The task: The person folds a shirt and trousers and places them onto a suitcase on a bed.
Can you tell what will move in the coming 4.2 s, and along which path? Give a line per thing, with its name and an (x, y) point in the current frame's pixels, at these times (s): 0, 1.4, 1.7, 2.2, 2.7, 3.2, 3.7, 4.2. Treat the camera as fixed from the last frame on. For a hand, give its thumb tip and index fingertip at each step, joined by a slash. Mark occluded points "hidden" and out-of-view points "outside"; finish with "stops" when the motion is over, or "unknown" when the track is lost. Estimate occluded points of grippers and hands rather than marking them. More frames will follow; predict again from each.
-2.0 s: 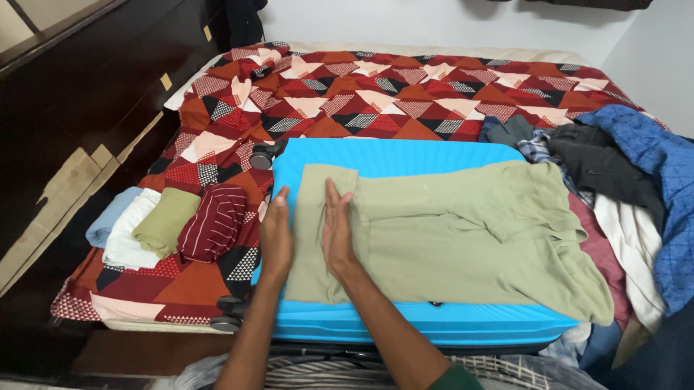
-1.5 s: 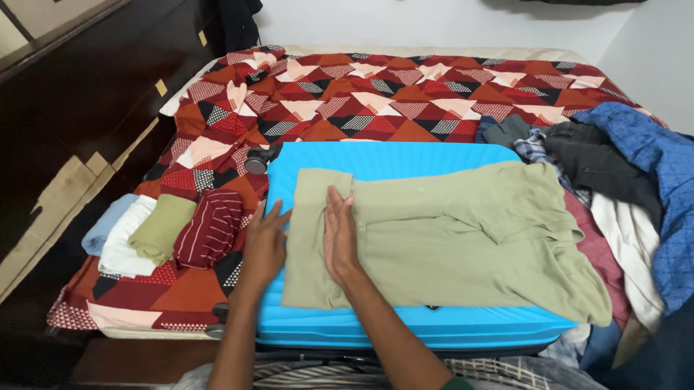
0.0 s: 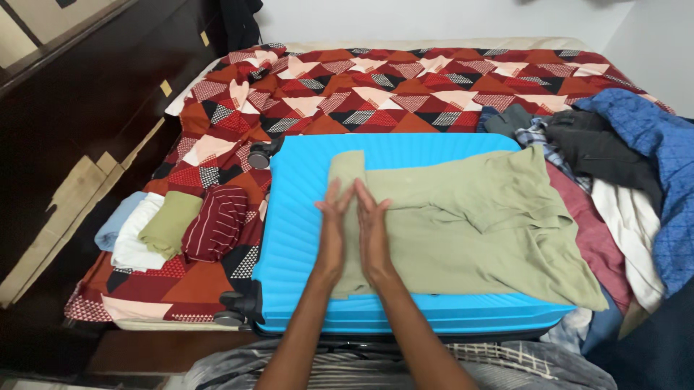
light green trousers: (455, 227) (465, 230) (466, 230) (448, 231) (458, 231) (456, 232) (436, 233) (439, 229)
left hand: (325, 204)/(337, 182) (359, 219)/(362, 196) (364, 232)/(362, 203) (352, 209)/(344, 186) (403, 210)/(401, 186) (353, 233)/(354, 203) (396, 222)/(383, 181) (361, 218)/(362, 190)
right hand: (390, 201)/(359, 181) (425, 211)/(409, 191) (432, 206)/(401, 187) (402, 209)/(361, 193) (420, 207)/(396, 189) (382, 225)/(375, 204) (419, 212)/(407, 197) (401, 234)/(416, 201)

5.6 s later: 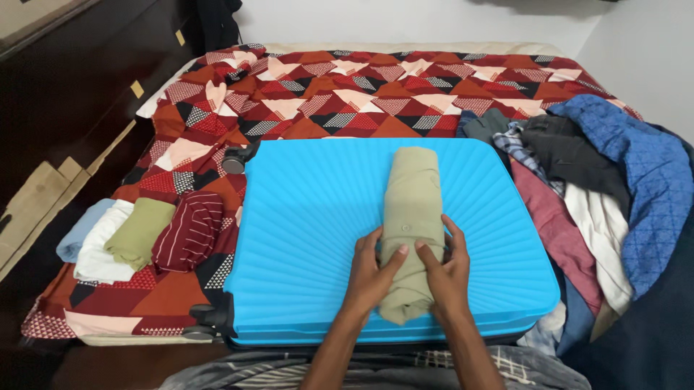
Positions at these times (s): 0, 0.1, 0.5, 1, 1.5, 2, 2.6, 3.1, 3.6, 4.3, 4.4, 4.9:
light green trousers: (412, 230) (405, 227) (352, 216) (152, 184) (235, 224) (234, 215) (224, 226) stops
navy blue trousers: (651, 323) (651, 323) (651, 323) (651, 323) (651, 323) (651, 323) (651, 323) (651, 323) outside outside outside (588, 279)
left hand: (406, 246)/(387, 228) (399, 244)/(379, 220) (363, 267)/(321, 209) (167, 224)/(117, 186) (234, 252)/(210, 224) (230, 245)/(218, 232) (283, 259)/(279, 234) (368, 280)/(358, 252) (372, 273)/(363, 250) (370, 274)/(364, 249) (370, 272)/(364, 249) (388, 228)/(415, 235)
right hand: (419, 243)/(440, 215) (413, 241)/(435, 214) (367, 244)/(387, 206) (377, 241)/(386, 213) (376, 241)/(385, 212) (372, 242)/(381, 214) (369, 242)/(380, 215) (406, 224)/(411, 212) outside outside outside (367, 347)/(362, 351)

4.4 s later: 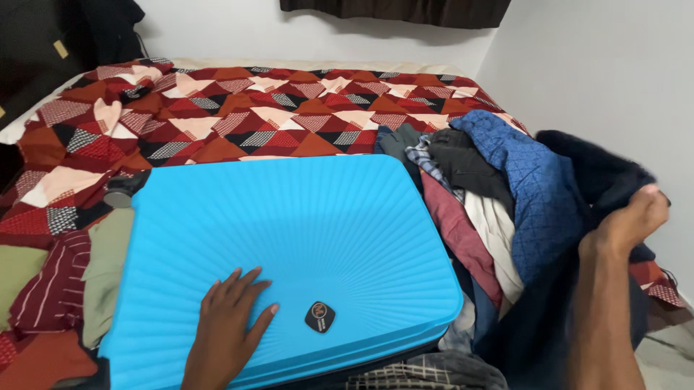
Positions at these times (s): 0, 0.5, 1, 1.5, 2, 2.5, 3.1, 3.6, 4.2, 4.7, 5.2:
navy blue trousers: (569, 271) (438, 300) (237, 367) (217, 356) (257, 291) (300, 302) (281, 290) (287, 304) (268, 303) (202, 322) (144, 350)
left hand: (273, 308)/(266, 282) (285, 259)/(318, 262) (195, 293)/(208, 289) (87, 281)/(86, 277) (101, 225)/(101, 214) (204, 204)/(175, 208) (120, 177)/(111, 174) (172, 200)/(150, 214) (159, 208)/(138, 207) (137, 192)/(129, 189) (145, 230)/(151, 215)
right hand: (650, 189)/(634, 194) outside outside/(339, 337) (405, 377)/(409, 366) (432, 123)/(416, 137) (420, 240)/(456, 244) (430, 192)/(438, 188) (393, 197)/(416, 202) (397, 195)/(413, 199) (293, 185)/(313, 182) (177, 252)/(182, 215)

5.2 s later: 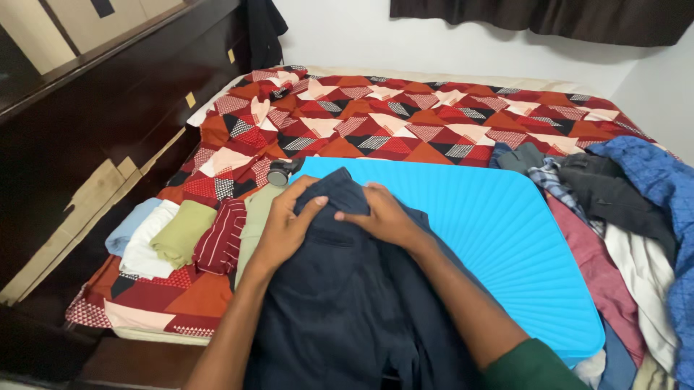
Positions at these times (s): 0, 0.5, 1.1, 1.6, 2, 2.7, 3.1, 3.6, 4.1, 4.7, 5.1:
navy blue trousers: (347, 287) (513, 213) (519, 261) (511, 229) (511, 227) (470, 225) (463, 224) (436, 202) (457, 208) (485, 203) (472, 206)
left hand: (327, 198)/(329, 188) (372, 309)/(330, 262) (419, 315)/(403, 307) (397, 263)/(369, 241) (328, 198)/(318, 206) (214, 208)/(212, 199) (167, 197)/(175, 186) (161, 127)/(146, 133) (350, 206)/(326, 183) (338, 173)/(323, 151) (416, 257)/(399, 265)
right hand: (334, 223)/(337, 193) (552, 88)/(591, 64) (491, 227)/(493, 206) (444, 243)/(442, 220) (447, 240)/(451, 215) (441, 176)/(443, 181) (439, 178)/(443, 167) (446, 140)/(455, 123) (476, 239)/(483, 210) (548, 307)/(583, 295) (504, 265)/(517, 285)

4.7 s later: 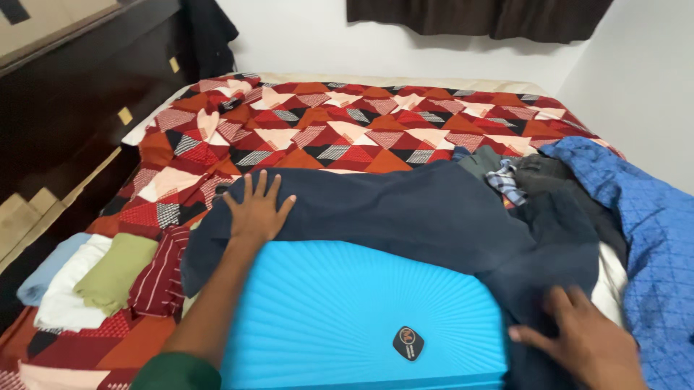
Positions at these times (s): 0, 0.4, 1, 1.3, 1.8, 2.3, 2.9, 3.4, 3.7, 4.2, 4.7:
navy blue trousers: (445, 222) (432, 227) (414, 248) (397, 251) (379, 245) (395, 254) (415, 278) (406, 276) (406, 285) (387, 281) (392, 281)
left hand: (293, 199)/(275, 175) (377, 290)/(361, 298) (379, 322)/(368, 291) (293, 334)/(290, 294) (152, 255)/(147, 251) (150, 337)/(163, 319) (239, 287)/(225, 259) (227, 279)/(215, 278) (239, 282)/(226, 275) (199, 276)/(191, 296) (192, 244)/(198, 242)
right hand: (515, 326)/(547, 309) (468, 287)/(483, 307) (459, 181)/(451, 197) (464, 191)/(458, 208) (456, 201)/(449, 220) (467, 318)/(466, 303) (521, 372)/(505, 360) (540, 252)/(556, 256) (560, 256)/(577, 255) (473, 256)/(477, 230) (483, 275)/(484, 241)

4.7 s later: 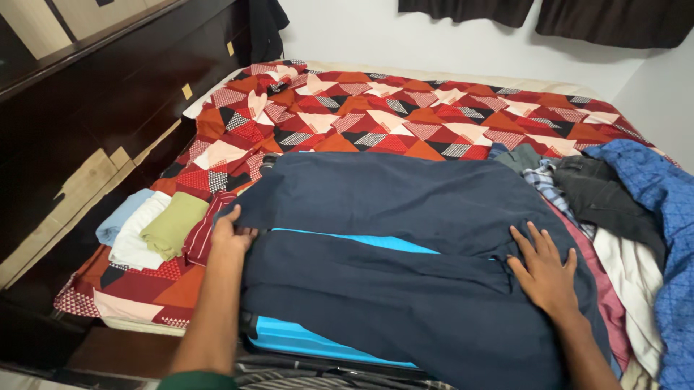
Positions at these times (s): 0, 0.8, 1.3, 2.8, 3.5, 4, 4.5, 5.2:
navy blue trousers: (418, 258) (437, 266) (431, 265) (427, 264) (432, 265) (436, 261) (427, 258) (420, 260)
left hand: (238, 204)/(242, 204) (372, 247)/(396, 189) (318, 201)/(306, 190) (322, 210)/(310, 191) (316, 206)/(308, 194) (262, 260)/(264, 257) (209, 235)/(205, 229) (153, 229)/(153, 225)
right hand: (510, 262)/(515, 230) (510, 257)/(518, 234) (430, 200)/(442, 206) (481, 233)/(503, 210) (464, 195)/(474, 195) (421, 252)/(431, 248) (447, 216)/(453, 216) (449, 236)/(454, 234)

